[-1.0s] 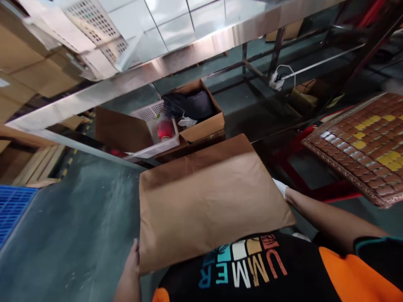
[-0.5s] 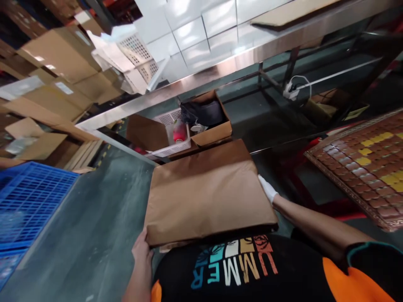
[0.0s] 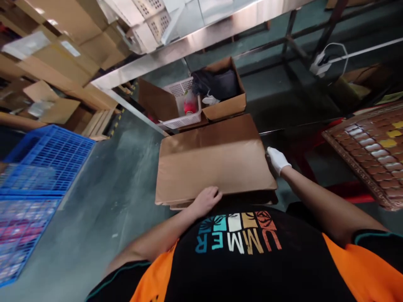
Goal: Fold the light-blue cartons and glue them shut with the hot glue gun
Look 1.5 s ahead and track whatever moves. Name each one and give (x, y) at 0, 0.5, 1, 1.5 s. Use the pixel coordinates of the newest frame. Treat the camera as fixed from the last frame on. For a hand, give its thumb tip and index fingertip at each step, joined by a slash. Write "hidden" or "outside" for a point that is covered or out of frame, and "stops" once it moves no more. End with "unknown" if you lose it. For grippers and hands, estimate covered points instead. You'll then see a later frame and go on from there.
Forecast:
brown paper-wrapped package: (213, 164) (207, 165) (206, 164) (201, 164)
left hand: (216, 200)/(218, 194) (222, 194)/(222, 197) (216, 185)/(215, 188) (188, 173)/(188, 173)

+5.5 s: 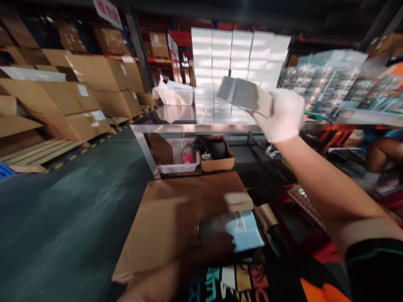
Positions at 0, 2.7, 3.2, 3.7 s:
brown paper-wrapped package: (186, 226) (191, 223) (186, 221) (188, 217)
banded bundle of flat light-blue cartons: (246, 95) (238, 117) stops
banded bundle of flat light-blue cartons: (233, 232) (237, 100) (240, 111) (240, 111)
left hand: (229, 251)/(231, 247) (214, 264)/(218, 254) (212, 260)/(210, 262) (214, 201)/(216, 179)
right hand: (252, 113)/(265, 107) (258, 107)/(254, 98) unknown

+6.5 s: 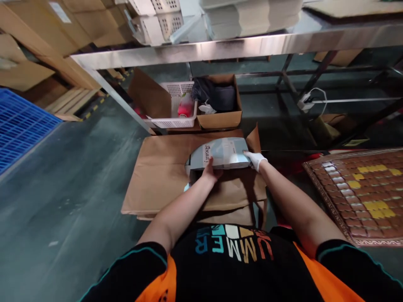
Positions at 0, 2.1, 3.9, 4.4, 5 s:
banded bundle of flat light-blue cartons: (219, 155) (125, 1) (133, 23) stops
left hand: (210, 155)/(218, 160) outside outside (352, 90)/(352, 65) (333, 64)/(319, 67)

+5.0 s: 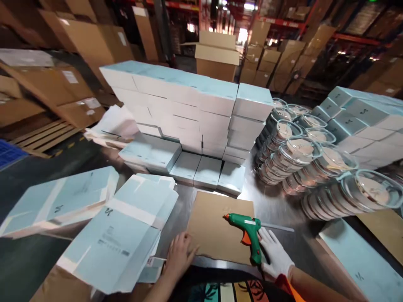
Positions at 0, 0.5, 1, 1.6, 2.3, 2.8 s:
left hand: (193, 247)/(193, 237) (191, 241)/(193, 227) (194, 238)/(192, 223) (195, 233)/(189, 220) outside/(184, 291) (175, 297)/(183, 287)
right hand: (259, 264)/(253, 235) (258, 264)/(251, 238) (249, 242)/(247, 231) (251, 253)/(251, 243) (261, 244)/(259, 230) (259, 240)/(260, 242)

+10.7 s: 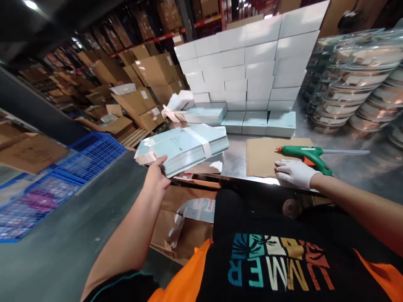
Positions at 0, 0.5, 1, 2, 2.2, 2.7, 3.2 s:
banded bundle of flat light-blue cartons: (186, 147) (223, 180) (241, 148) (199, 144) stops
brown cardboard sheet: (277, 158) (277, 158) (277, 158) (277, 158) (277, 158) (303, 174) (305, 168)
green hot glue gun: (305, 154) (305, 154) (305, 154) (305, 154) (305, 154) (321, 156) (316, 158)
left hand: (169, 157)/(167, 152) (184, 158)/(186, 157) (220, 156)/(214, 151) (194, 143)/(187, 141) (243, 166)/(239, 154) (267, 188)/(264, 172) (288, 140)/(296, 132)
right hand: (275, 172)/(275, 173) (239, 154)/(234, 162) (254, 138)/(246, 146) (298, 181)/(290, 172) (302, 183)/(295, 178) (336, 169)/(327, 163) (330, 170)/(328, 165)

